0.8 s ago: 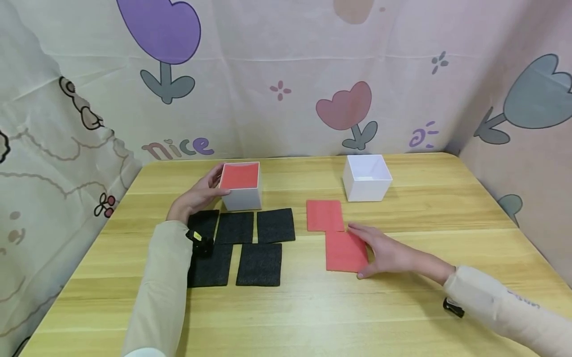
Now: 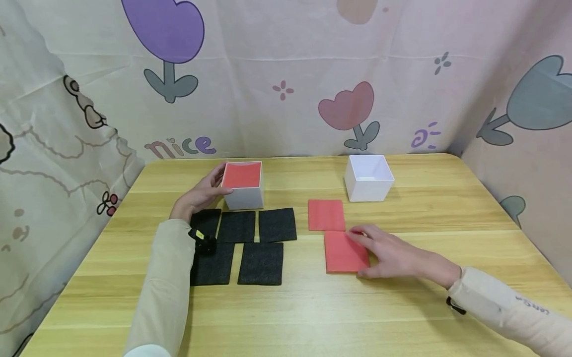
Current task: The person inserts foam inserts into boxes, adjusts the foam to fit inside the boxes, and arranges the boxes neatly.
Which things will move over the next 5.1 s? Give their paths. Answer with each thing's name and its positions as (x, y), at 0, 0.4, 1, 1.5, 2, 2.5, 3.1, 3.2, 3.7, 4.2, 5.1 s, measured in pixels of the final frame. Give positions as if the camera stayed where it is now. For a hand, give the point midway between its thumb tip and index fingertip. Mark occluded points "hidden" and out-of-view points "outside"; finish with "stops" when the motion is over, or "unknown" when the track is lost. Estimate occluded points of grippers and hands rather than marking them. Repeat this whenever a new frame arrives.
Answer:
red foam square: (347, 252) (338, 227) (313, 197) (292, 175) (264, 166) (244, 171) (241, 174) stops
right hand: (348, 255) (342, 231) (315, 199) (293, 176) (263, 166) (245, 171) (240, 174) (239, 174) (241, 175) (232, 182) (229, 193)

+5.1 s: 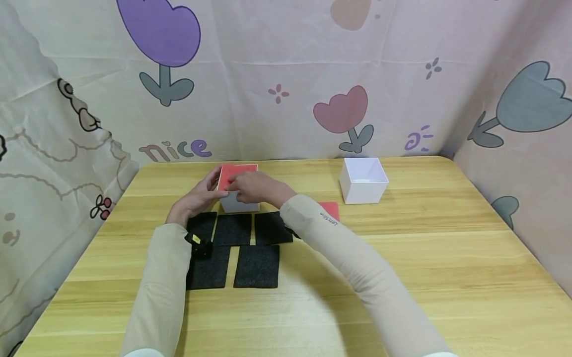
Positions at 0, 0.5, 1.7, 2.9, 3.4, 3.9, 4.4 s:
red foam square: (330, 210) (330, 210) (330, 210) (330, 210) (322, 217) (324, 220) (311, 208)
right hand: (225, 196) (224, 189) (234, 191) (318, 215) (323, 219) (324, 221) (310, 209)

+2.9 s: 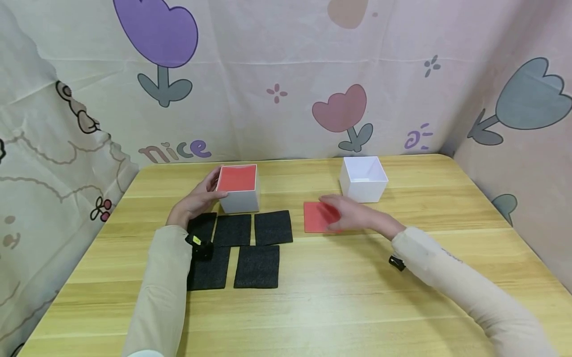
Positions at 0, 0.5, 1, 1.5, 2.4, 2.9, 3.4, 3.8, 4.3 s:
red foam square: (320, 217) (321, 217) (323, 220) (310, 208) (269, 182) (254, 176) (237, 177) stops
right hand: (318, 215) (323, 218) (324, 220) (310, 208) (270, 181) (253, 175) (237, 176) stops

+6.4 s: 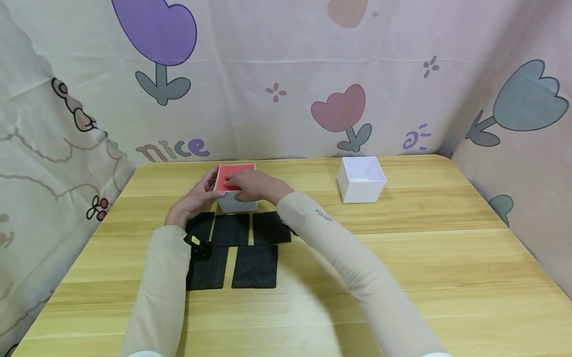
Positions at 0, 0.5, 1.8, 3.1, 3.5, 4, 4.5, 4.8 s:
left hand: (216, 177) (217, 177) (217, 177) (216, 178) (202, 188) (179, 221) (176, 231) (177, 233)
right hand: (222, 193) (226, 185) (277, 173) (367, 167) stops

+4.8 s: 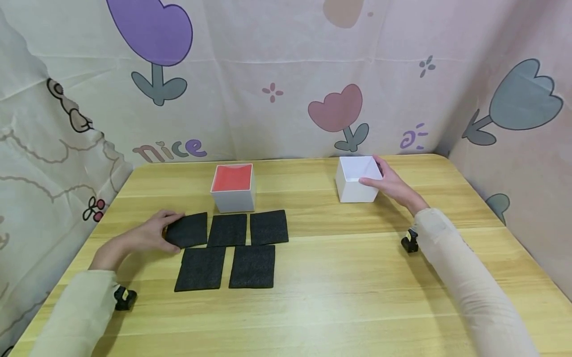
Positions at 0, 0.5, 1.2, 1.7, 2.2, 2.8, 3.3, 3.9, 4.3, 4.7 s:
black foam square: (187, 230) (187, 221) (216, 193) (270, 172) (308, 160) (350, 159) (365, 167) stops
left hand: (174, 234) (172, 226) (201, 198) (256, 175) (295, 160) (340, 162) (357, 168) stops

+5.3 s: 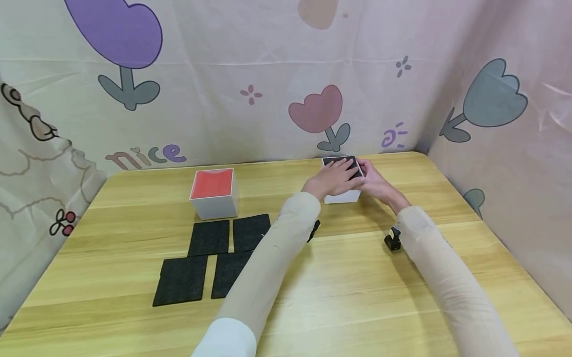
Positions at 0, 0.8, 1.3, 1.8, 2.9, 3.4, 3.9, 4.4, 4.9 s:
black foam square: (181, 281) (181, 281) (181, 281) (181, 281) (181, 281) (169, 290) (170, 289) (178, 276) (219, 254)
left hand: (357, 173) (359, 179) (345, 184) (295, 178) (180, 253) (169, 281) (168, 285) (179, 271) (217, 248)

